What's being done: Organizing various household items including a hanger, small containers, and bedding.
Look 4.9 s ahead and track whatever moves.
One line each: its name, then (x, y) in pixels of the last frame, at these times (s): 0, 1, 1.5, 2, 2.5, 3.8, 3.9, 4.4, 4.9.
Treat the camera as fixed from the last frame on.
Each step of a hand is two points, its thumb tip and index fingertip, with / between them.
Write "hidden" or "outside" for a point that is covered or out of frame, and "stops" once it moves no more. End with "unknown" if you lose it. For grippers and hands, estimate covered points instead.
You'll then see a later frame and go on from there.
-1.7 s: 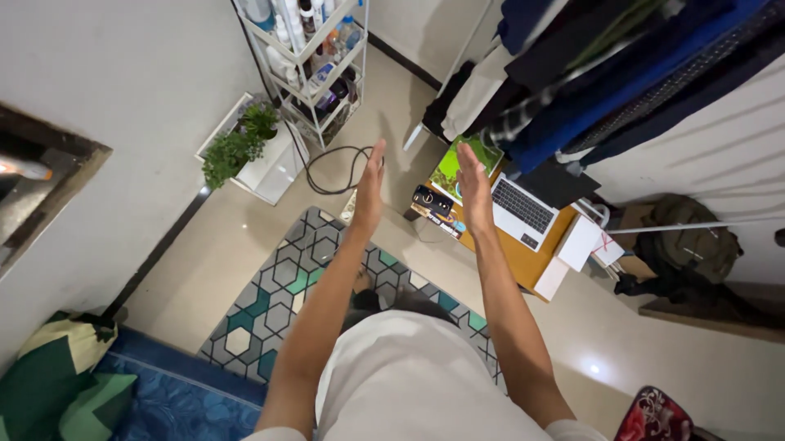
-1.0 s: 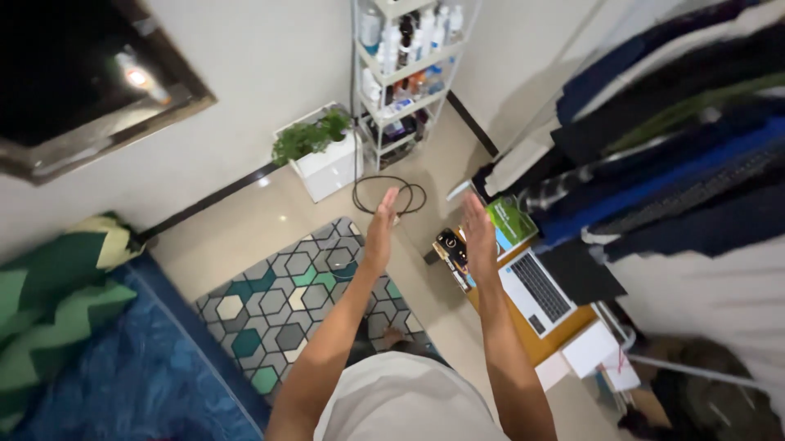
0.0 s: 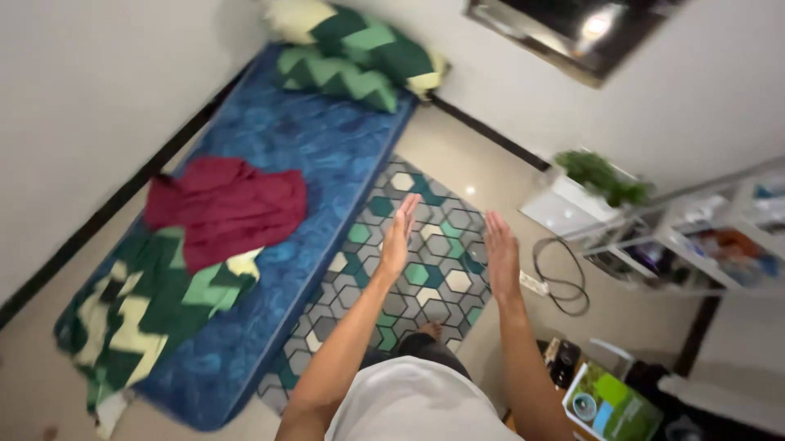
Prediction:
left hand: (397, 211)/(411, 195) (138, 360)/(148, 325) (110, 425)/(114, 387) outside outside outside outside outside outside
right hand: (512, 233)/(494, 212) (268, 255)/(255, 243) (227, 276)/(214, 266) (155, 333)/(143, 336) outside outside outside outside outside

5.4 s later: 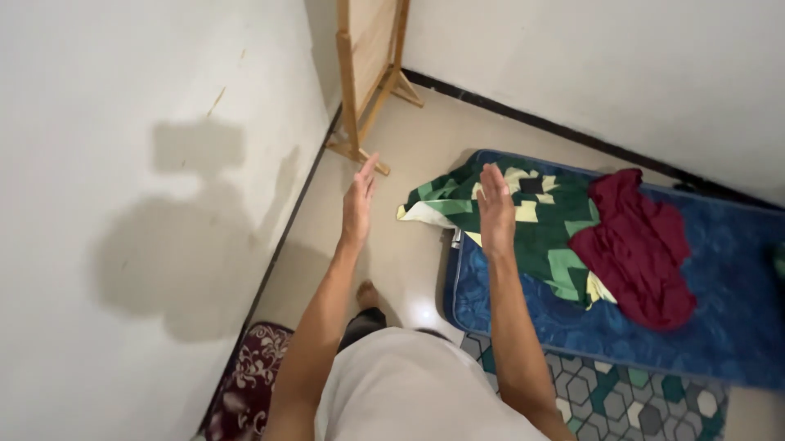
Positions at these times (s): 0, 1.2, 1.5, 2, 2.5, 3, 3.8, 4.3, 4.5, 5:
left hand: (354, 176)/(372, 156) outside outside outside outside outside outside outside outside outside
right hand: (505, 186)/(493, 167) (616, 78)/(613, 71) (637, 67)/(634, 65) (681, 30)/(682, 36) (697, 17)/(698, 30) (739, 23)/(740, 35) outside outside outside outside

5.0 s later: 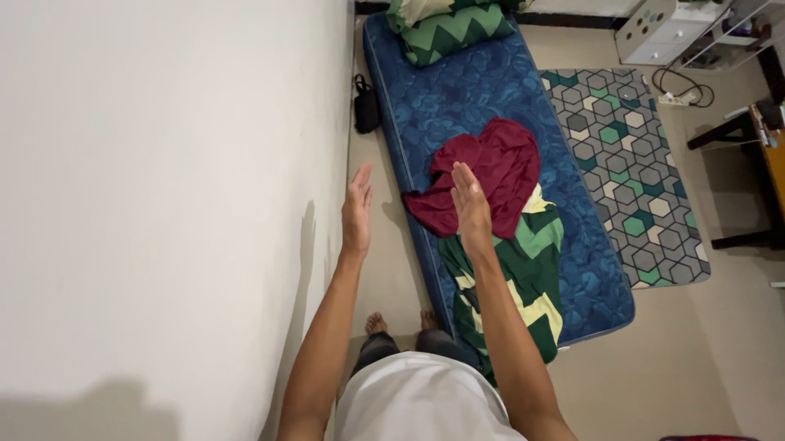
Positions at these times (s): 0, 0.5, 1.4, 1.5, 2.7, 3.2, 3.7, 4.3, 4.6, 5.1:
black pouch bag with strap: (365, 110) (365, 110) (365, 110) (365, 110) (365, 110) (365, 110) (371, 113) (366, 106) (379, 79) (408, 24)
left hand: (349, 186)/(364, 165) (353, 138)/(366, 122) (370, 18)/(375, 8) (369, 7)/outside (359, 5)/(361, 2) (358, 54)/(360, 49) (356, 81)/(357, 77) (358, 79)/(358, 77) (376, 72)/(367, 71) (400, 9)/(398, 10)
right hand: (476, 184)/(462, 164) (475, 137)/(462, 122) (477, 5)/(465, 4) outside outside (402, 51)/(397, 51) (370, 109)/(382, 105) (370, 102)/(369, 99) (383, 76)/(384, 68) (415, 4)/(411, 2)

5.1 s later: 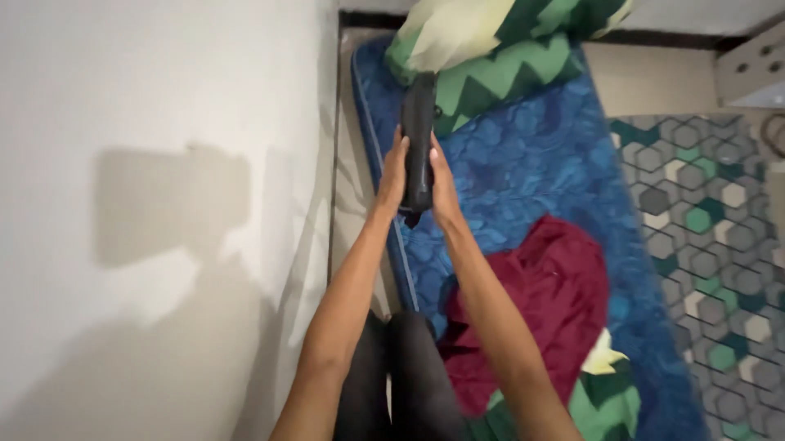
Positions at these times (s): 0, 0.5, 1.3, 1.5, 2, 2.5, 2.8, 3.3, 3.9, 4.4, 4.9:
black pouch bag with strap: (418, 145) (610, 136) outside outside outside outside outside outside outside outside outside
left hand: (404, 140)/(402, 124) (619, 130)/(579, 88) outside outside outside outside outside unknown
right hand: (436, 150)/(427, 129) (653, 150)/(616, 107) outside outside outside outside unknown

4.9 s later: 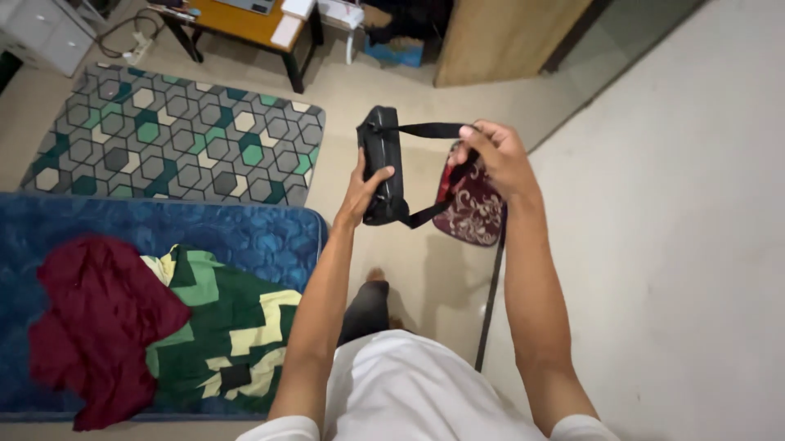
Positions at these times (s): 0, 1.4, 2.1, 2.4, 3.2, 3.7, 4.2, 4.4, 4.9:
black pouch bag with strap: (383, 167) (394, 13) outside outside outside outside outside stops
left hand: (391, 170)/(364, 148) outside outside outside outside outside outside outside outside
right hand: (465, 130)/(462, 145) outside outside outside outside outside outside outside outside

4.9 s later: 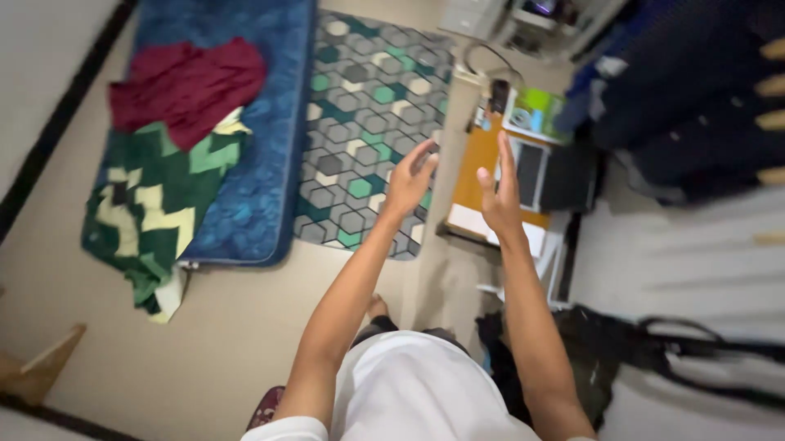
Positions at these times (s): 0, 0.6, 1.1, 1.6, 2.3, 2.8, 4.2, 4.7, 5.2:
left hand: (437, 155)/(434, 140) (246, 153)/(233, 142) (212, 72)/(198, 65) outside outside outside outside outside outside
right hand: (482, 168)/(503, 135) (356, 109)/(359, 87) (320, 12)/(320, 1) outside outside outside outside outside outside

